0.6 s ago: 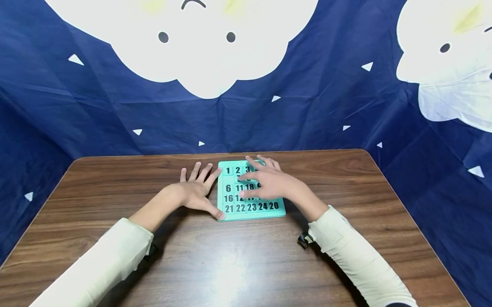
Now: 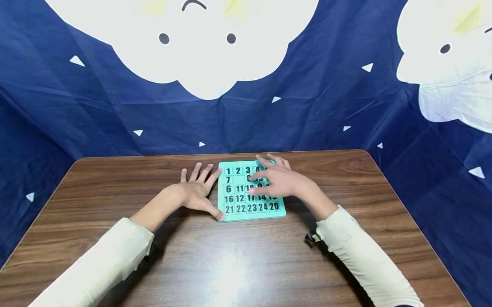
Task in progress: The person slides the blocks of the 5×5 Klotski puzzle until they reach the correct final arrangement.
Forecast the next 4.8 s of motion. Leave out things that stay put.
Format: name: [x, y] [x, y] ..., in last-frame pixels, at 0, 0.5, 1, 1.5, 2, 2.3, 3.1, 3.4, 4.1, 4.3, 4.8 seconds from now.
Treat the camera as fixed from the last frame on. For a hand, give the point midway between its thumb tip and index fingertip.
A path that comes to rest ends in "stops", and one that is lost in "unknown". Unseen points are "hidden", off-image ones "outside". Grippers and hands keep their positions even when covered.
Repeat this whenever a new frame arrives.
number 7 tile: [228, 180] [228, 180] [228, 180] [228, 180] [228, 180] [228, 180] [228, 180] [230, 180] [239, 179] stops
number 8 tile: [249, 178] [238, 179] [238, 179] [238, 179] [238, 179] [238, 179] [249, 179] stops
number 15 tile: [259, 178] [259, 179] [248, 179] [248, 179] [248, 179] [249, 183] [249, 188] stops
right hand: [240, 187] [249, 187] [248, 191] [246, 189] [250, 189] [244, 192] [240, 188] [225, 191] [223, 190] [230, 188] [267, 195]

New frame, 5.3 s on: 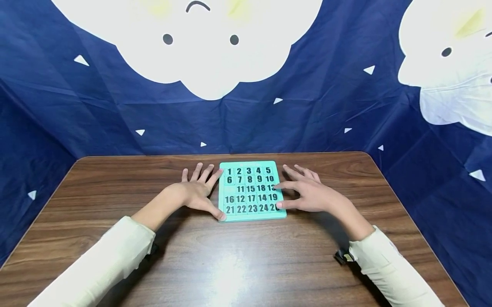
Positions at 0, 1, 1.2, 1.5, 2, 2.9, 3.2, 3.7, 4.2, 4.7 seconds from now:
number 11 tile: [241, 188] [230, 189] stops
number 15 tile: [251, 188] [251, 189] [250, 189] [240, 189] [244, 188] [251, 189] [251, 189] [251, 189] [251, 198] [251, 198]
number 18 tile: [261, 188] [261, 188] [261, 188] [261, 188] [261, 188] [261, 188] [261, 188] [261, 188] [261, 188] [250, 188]
number 17 tile: [251, 198] [251, 198] [251, 198] [251, 198] [251, 198] [251, 198] [252, 198] [241, 199] stops
right hand: [270, 198] [229, 200] [240, 198] [235, 200] [241, 198] [242, 197] [250, 208] [246, 201] [254, 200] [264, 196]

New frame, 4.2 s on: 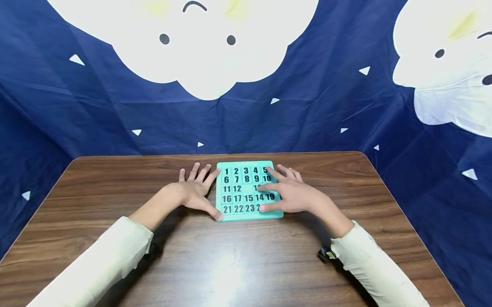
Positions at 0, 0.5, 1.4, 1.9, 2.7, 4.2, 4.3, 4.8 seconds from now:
number 15 tile: [248, 198] [248, 198] [248, 198] [249, 198] hidden [270, 196] stops
number 18 tile: [258, 188] [247, 188] [247, 188] [247, 188] [248, 198] stops
number 13 tile: [267, 186] [267, 186] [252, 187] stops
number 19 tile: [270, 197] [270, 197] [267, 187] hidden hidden [257, 187] [257, 187] [259, 197]
right hand: [251, 200] [261, 196] [262, 193] [245, 209] [244, 209] [263, 204] [260, 200] [257, 206]

